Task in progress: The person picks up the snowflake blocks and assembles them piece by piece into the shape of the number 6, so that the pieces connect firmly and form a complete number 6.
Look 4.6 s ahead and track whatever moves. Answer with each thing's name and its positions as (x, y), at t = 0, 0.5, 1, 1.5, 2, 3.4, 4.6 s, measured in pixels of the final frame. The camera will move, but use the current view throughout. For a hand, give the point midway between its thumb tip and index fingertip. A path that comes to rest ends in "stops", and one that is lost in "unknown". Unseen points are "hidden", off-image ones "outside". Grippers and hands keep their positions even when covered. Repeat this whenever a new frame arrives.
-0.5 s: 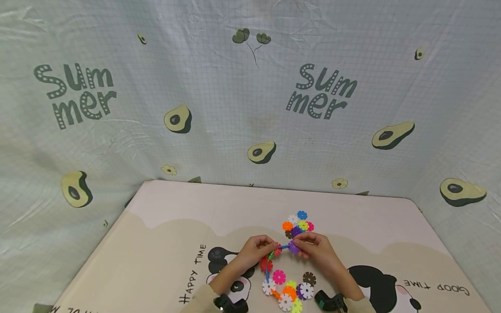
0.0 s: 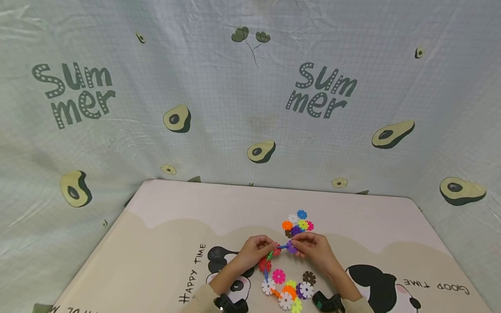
multicolored snowflake block chain: (265, 265) (265, 266) (265, 264) (261, 264) (259, 271) (262, 281) (264, 285)
light purple snowflake block: (291, 248) (291, 248) (287, 237) (281, 236) (276, 240) (279, 247) (279, 249)
pink snowflake block: (279, 276) (279, 276) (279, 276) (278, 276) (280, 276) (290, 247) (290, 248)
left hand: (273, 247) (274, 247) (270, 241) (272, 237) (271, 240) (273, 245) (274, 249)
right hand: (289, 242) (289, 242) (290, 241) (277, 270) (274, 275) (289, 248) (285, 250)

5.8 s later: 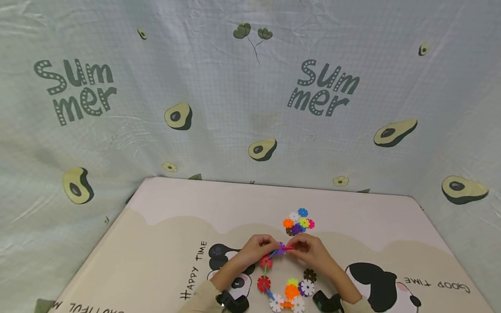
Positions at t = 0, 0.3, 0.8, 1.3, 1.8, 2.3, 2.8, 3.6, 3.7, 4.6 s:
orange snowflake block: (291, 292) (291, 292) (291, 292) (291, 292) (292, 287) (292, 270) (296, 251) (297, 246) stops
right hand: (284, 249) (291, 250) (300, 260) (287, 287) (286, 284) (288, 266) (293, 245) (292, 240) stops

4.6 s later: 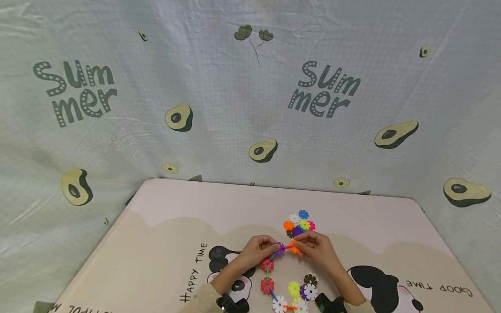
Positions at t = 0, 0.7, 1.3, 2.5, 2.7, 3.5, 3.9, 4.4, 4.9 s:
light purple snowflake block: (279, 250) (275, 246) (268, 254) (266, 257) (265, 258) (264, 260) (265, 261) (266, 264) (267, 267)
pink snowflake block: (287, 248) (284, 243) (276, 249) (273, 249) (272, 251) (272, 253) (272, 252) (274, 255) (274, 258)
orange snowflake block: (295, 248) (291, 242) (284, 246) (281, 246) (280, 248) (281, 250) (280, 249) (281, 251) (282, 254)
neon yellow snowflake block: (294, 288) (294, 288) (294, 286) (302, 280) (304, 279) (294, 252) (291, 250) stops
right hand: (291, 241) (292, 260) (288, 284) (293, 284) (295, 281) (289, 254) (287, 252) stops

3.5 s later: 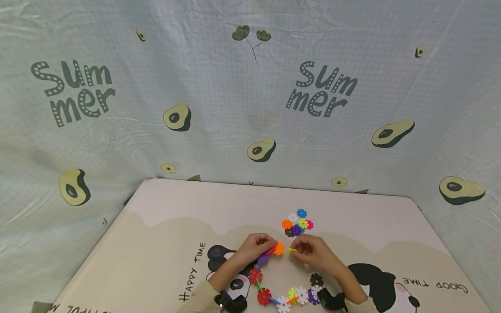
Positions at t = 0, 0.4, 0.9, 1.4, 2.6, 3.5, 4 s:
right hand: (288, 252) (285, 251) (286, 251) (283, 253) (282, 255) (309, 279) (306, 273)

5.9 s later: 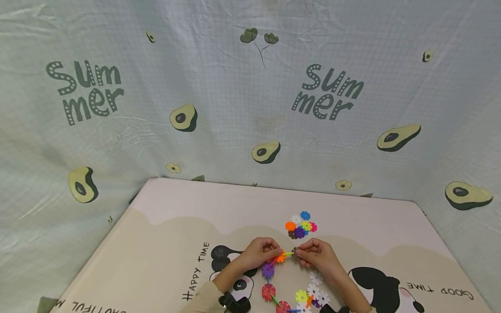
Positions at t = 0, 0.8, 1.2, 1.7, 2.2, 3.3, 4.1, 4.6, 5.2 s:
multicolored snowflake block chain: (268, 292) (267, 289) (266, 290) (266, 293) (267, 298) (270, 301) stops
light purple snowflake block: (268, 271) (265, 268) (261, 270) (260, 273) (260, 276) (264, 281) (262, 287) stops
pink snowflake block: (273, 262) (268, 258) (264, 260) (263, 263) (263, 265) (266, 271) (264, 276) stops
orange snowflake block: (281, 258) (275, 252) (271, 253) (269, 257) (269, 259) (270, 262) (267, 268) stops
neon yellow snowflake block: (288, 254) (283, 248) (277, 247) (276, 250) (276, 252) (278, 255) (275, 259) stops
brown snowflake block: (297, 253) (291, 245) (285, 243) (284, 246) (283, 249) (285, 251) (283, 255) stops
white snowflake block: (316, 277) (316, 277) (316, 277) (318, 276) (305, 266) (296, 251) (290, 256) (287, 251) (287, 252)
left hand: (279, 253) (275, 246) (275, 239) (278, 245) (278, 247) (279, 250) (281, 252) (278, 248) (278, 248)
right hand: (294, 251) (303, 256) (312, 270) (314, 273) (303, 263) (294, 254) (289, 258) (303, 263) (319, 293)

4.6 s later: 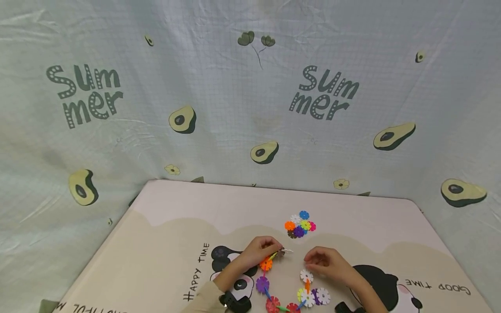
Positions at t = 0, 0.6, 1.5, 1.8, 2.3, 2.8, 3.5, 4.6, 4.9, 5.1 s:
light purple snowflake block: (262, 284) (262, 285) (262, 286) (262, 286) (263, 285) (264, 285) (263, 285) (258, 290) (256, 296) (256, 298)
pink snowflake block: (264, 274) (264, 274) (264, 275) (263, 275) (265, 274) (265, 274) (265, 274) (258, 279) (254, 285) (254, 287)
orange snowflake block: (266, 264) (266, 265) (267, 266) (267, 266) (268, 265) (268, 265) (268, 265) (259, 267) (254, 273) (253, 275)
neon yellow snowflake block: (273, 256) (273, 255) (274, 258) (274, 258) (275, 256) (276, 257) (275, 256) (265, 258) (259, 264) (259, 265)
white snowflake block: (287, 250) (287, 251) (289, 253) (289, 254) (290, 252) (290, 253) (289, 251) (277, 250) (273, 254) (273, 257)
white snowflake block: (323, 296) (324, 294) (321, 271) (316, 263) (305, 257) (300, 255) (297, 253) (287, 251) (282, 255) (282, 257)
dark purple snowflake block: (316, 296) (316, 296) (316, 296) (316, 296) (316, 296) (316, 296) (316, 296) (314, 284) (315, 281) (314, 274)
right hand: (302, 262) (319, 290) (317, 271) (311, 263) (302, 256) (298, 252) (295, 251) (311, 284) (312, 280) (311, 274)

